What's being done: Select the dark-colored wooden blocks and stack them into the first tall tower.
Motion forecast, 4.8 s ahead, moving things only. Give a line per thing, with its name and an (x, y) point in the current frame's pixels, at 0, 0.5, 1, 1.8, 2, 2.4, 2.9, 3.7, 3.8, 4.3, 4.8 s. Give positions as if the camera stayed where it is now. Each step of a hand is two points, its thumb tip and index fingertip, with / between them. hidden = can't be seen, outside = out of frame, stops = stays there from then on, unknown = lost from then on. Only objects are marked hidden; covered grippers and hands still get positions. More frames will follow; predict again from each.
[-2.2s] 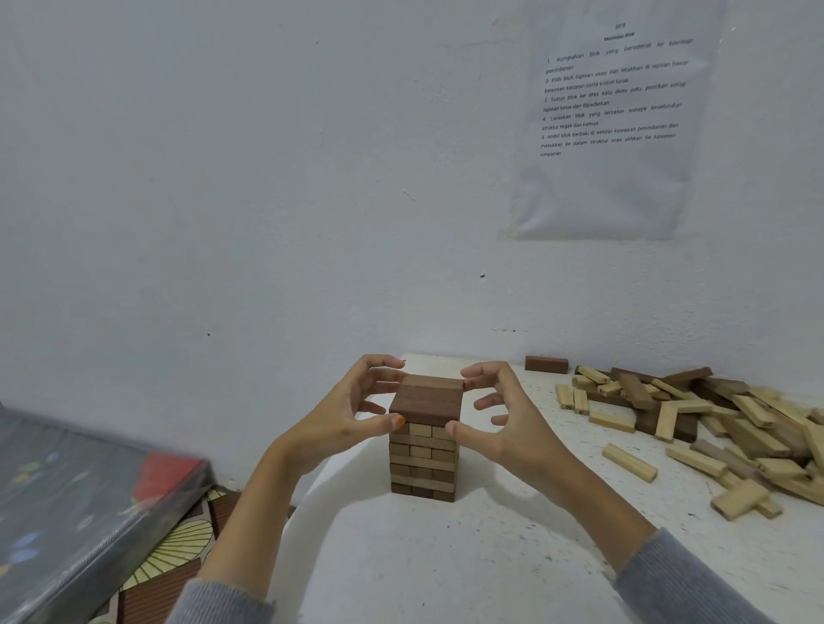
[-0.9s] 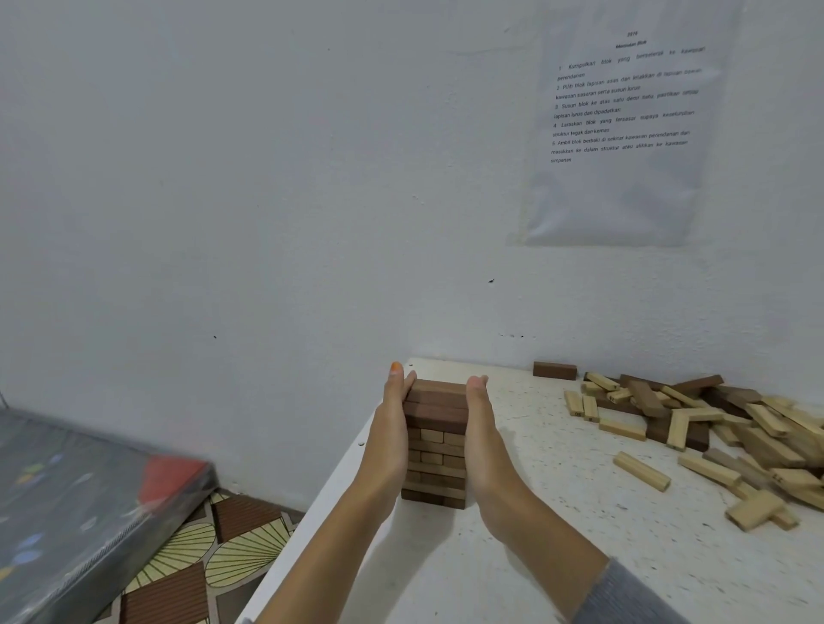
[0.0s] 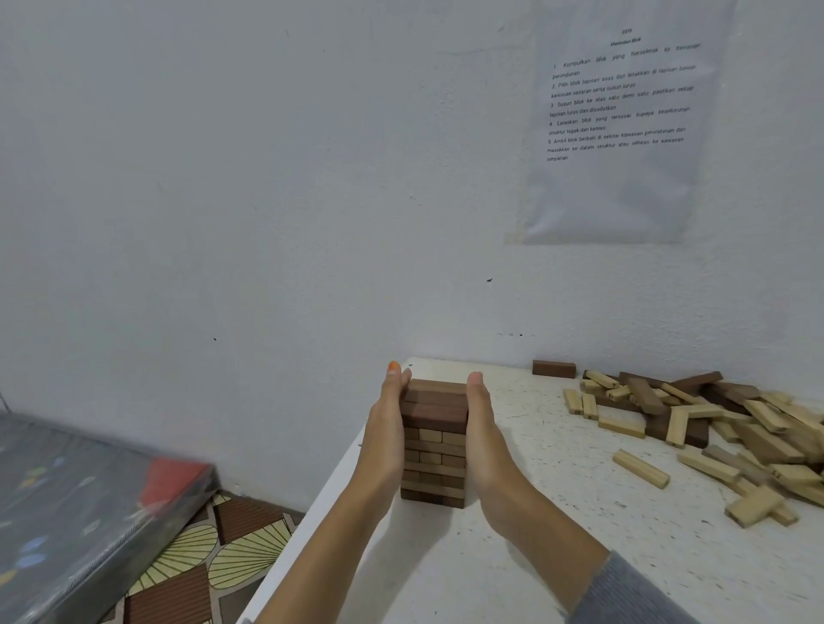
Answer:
medium brown wooden block: (645, 396) (645, 396) (645, 396) (645, 396) (645, 396) hidden hidden hidden hidden (615, 362) (618, 367)
reddish brown wooden block: (697, 381) (697, 381) (697, 381) (697, 381) (697, 381) (697, 381) (697, 381) (698, 381) (694, 382) (686, 370) (679, 373)
left hand: (396, 363)/(422, 364) (365, 356)/(386, 350) (382, 378)/(408, 372) (387, 377)/(422, 375) (387, 375)/(428, 375) (462, 328)/(480, 286) (699, 355)/(724, 342) (674, 395)/(639, 371) (660, 389)/(637, 371) (628, 338)/(626, 343) (627, 337)/(624, 339)
right hand: (472, 367)/(448, 374) (516, 357)/(502, 358) (472, 382)/(451, 384) (473, 385)/(448, 384) (480, 375)/(455, 381) (570, 323)/(546, 309) outside (710, 383)/(679, 366) (695, 384)/(675, 370) (678, 377)/(678, 369) (653, 390)/(663, 382)

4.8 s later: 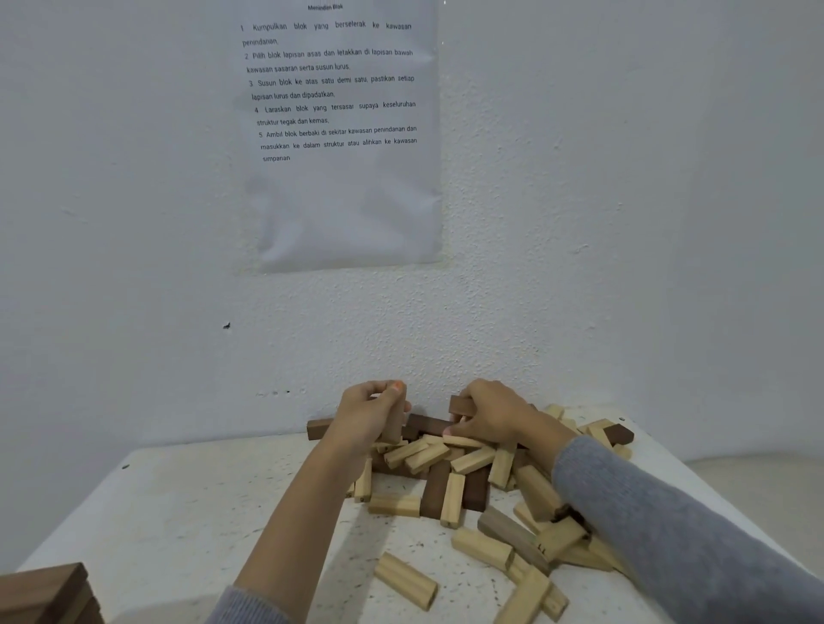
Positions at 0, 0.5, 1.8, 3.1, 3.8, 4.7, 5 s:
medium brown wooden block: (395, 418) (389, 394) outside outside outside outside outside
reddish brown wooden block: (465, 405) (476, 376) outside outside outside outside outside
dark brown wooden block: (429, 425) (444, 413) outside outside outside outside outside
left hand: (398, 381)/(400, 380) (393, 353)/(399, 350) outside outside outside outside outside
right hand: (441, 432)/(453, 418) (446, 392)/(447, 386) outside outside outside outside outside

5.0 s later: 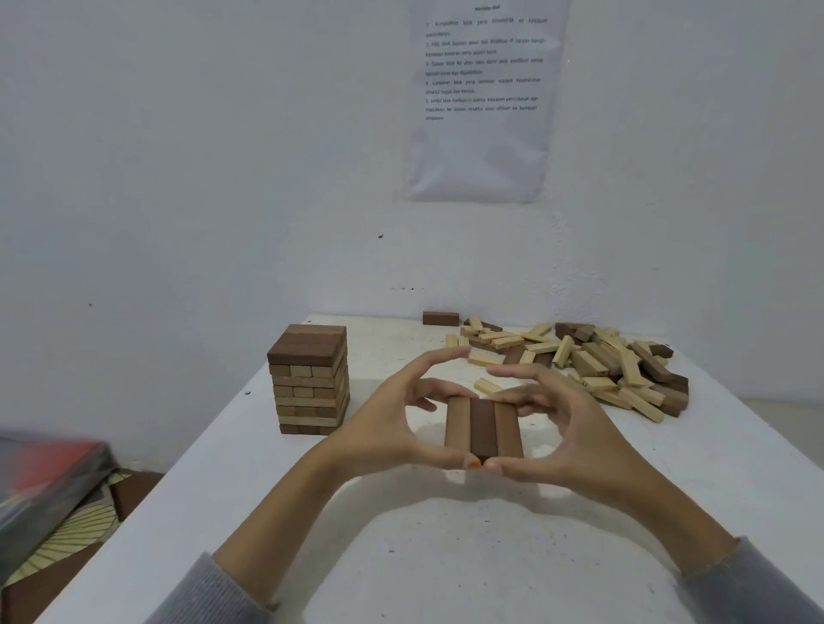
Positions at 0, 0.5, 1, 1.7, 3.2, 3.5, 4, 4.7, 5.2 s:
medium brown wooden block: (458, 426) (359, 312) (281, 319) (288, 333) stops
reddish brown wooden block: (507, 430) (413, 314) (323, 319) (327, 331) stops
dark brown wooden block: (483, 428) (385, 313) (301, 318) (306, 331) stops
left hand: (468, 458)/(465, 350) (375, 351)/(373, 218) (292, 340)/(299, 248) (293, 349)/(303, 277) (294, 357)/(309, 294) (295, 357)/(310, 296) (278, 237)/(288, 217) (526, 226)/(543, 216) (524, 348)/(529, 342)
right hand: (487, 474)/(487, 377) (381, 360)/(390, 252) (293, 345)/(307, 268) (296, 353)/(312, 286) (300, 356)/(317, 287) (300, 356)/(317, 287) (337, 246)/(333, 229) (587, 228)/(572, 225) (598, 338)/(594, 341)

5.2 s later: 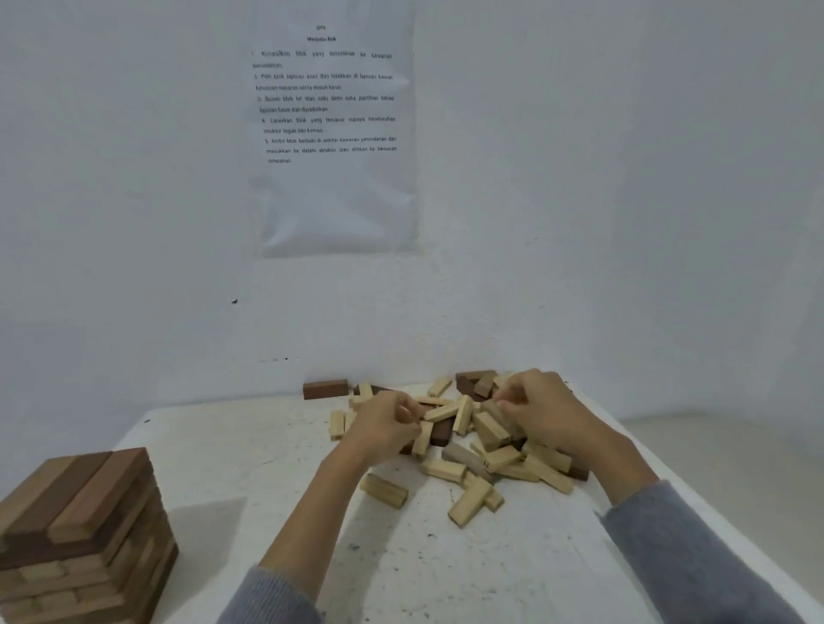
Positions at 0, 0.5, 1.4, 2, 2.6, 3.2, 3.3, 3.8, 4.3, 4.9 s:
dark brown wooden block: (409, 438) (417, 439) (407, 400) (360, 472) outside outside outside outside stops
grey-brown wooden block: (467, 461) (467, 461) (460, 453) (436, 476) outside outside outside (367, 613) (354, 611) (352, 616)
tan brown wooden block: hidden hidden hidden (466, 448) (405, 598) outside outside (361, 589) (352, 588) (350, 592)
left hand: (418, 424)/(424, 414) (432, 444)/(409, 411) (407, 384)/(404, 375) (370, 448)/(384, 418) (329, 621)/(336, 569) outside/(337, 586) outside/(336, 579) outside/(298, 556) outside/(311, 554) outside/(310, 551)
right hand: (496, 400)/(493, 402) (481, 405)/(489, 389) (443, 431)/(484, 441) (404, 456)/(411, 428) (334, 589)/(348, 569) (374, 594)/(373, 550) outside/(355, 555) outside/(411, 525) outside/(394, 527) outside/(396, 527)

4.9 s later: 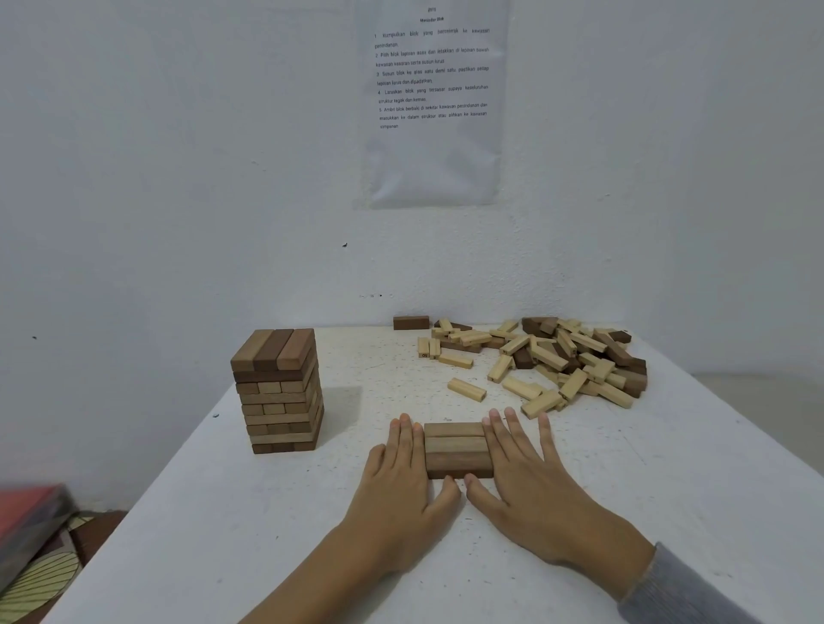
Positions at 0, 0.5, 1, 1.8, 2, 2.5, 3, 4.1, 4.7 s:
dark brown wooden block: (460, 464) (457, 464) (459, 464) (461, 441) (454, 402) (348, 279) (268, 323) (269, 348) (271, 349)
grey-brown wooden block: (456, 444) (456, 443) (457, 443) (457, 420) (452, 380) (348, 259) (273, 307) (274, 332) (275, 333)
tan brown wooden block: (455, 430) (454, 429) (455, 429) (455, 405) (449, 367) (348, 247) (276, 296) (278, 322) (280, 323)
left hand: (452, 481)/(419, 412) (456, 477)/(425, 388) (447, 475)/(446, 446) (441, 451)/(424, 405) (432, 414)/(410, 367) (322, 286)/(300, 229) (251, 334)/(235, 280) (251, 356)/(250, 303) (214, 311)/(247, 308)
right hand: (478, 478)/(481, 405) (471, 455)/(463, 399) (473, 474)/(465, 444) (476, 457)/(482, 389) (472, 420)/(480, 355) (365, 297)/(390, 236) (282, 333)/(313, 278) (276, 355)/(304, 304) (282, 350)/(323, 297)

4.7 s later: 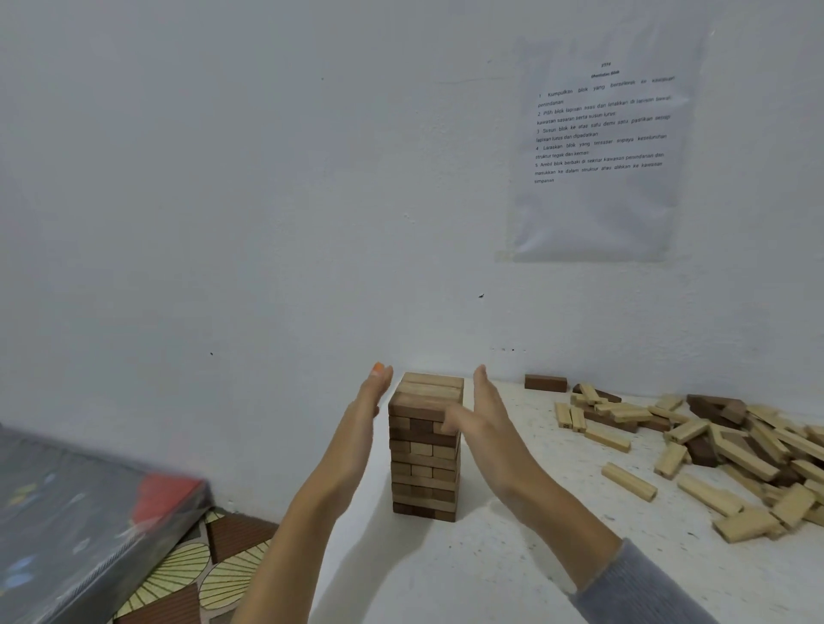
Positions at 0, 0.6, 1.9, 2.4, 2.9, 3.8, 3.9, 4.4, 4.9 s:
dark brown wooden block: hidden hidden hidden hidden (758, 445) (761, 420) (779, 419) (770, 420) (769, 409)
left hand: (382, 367)/(401, 361) (397, 382)/(409, 365) (669, 319)/(697, 305) (774, 394)/(779, 390) (810, 474)/(776, 423) (774, 406)/(769, 399) (779, 395)/(782, 390) (796, 394)/(787, 399) (799, 388)/(789, 386)
right hand: (438, 412)/(474, 357) (431, 403)/(471, 368) (765, 310)/(731, 301) outside outside outside outside outside outside

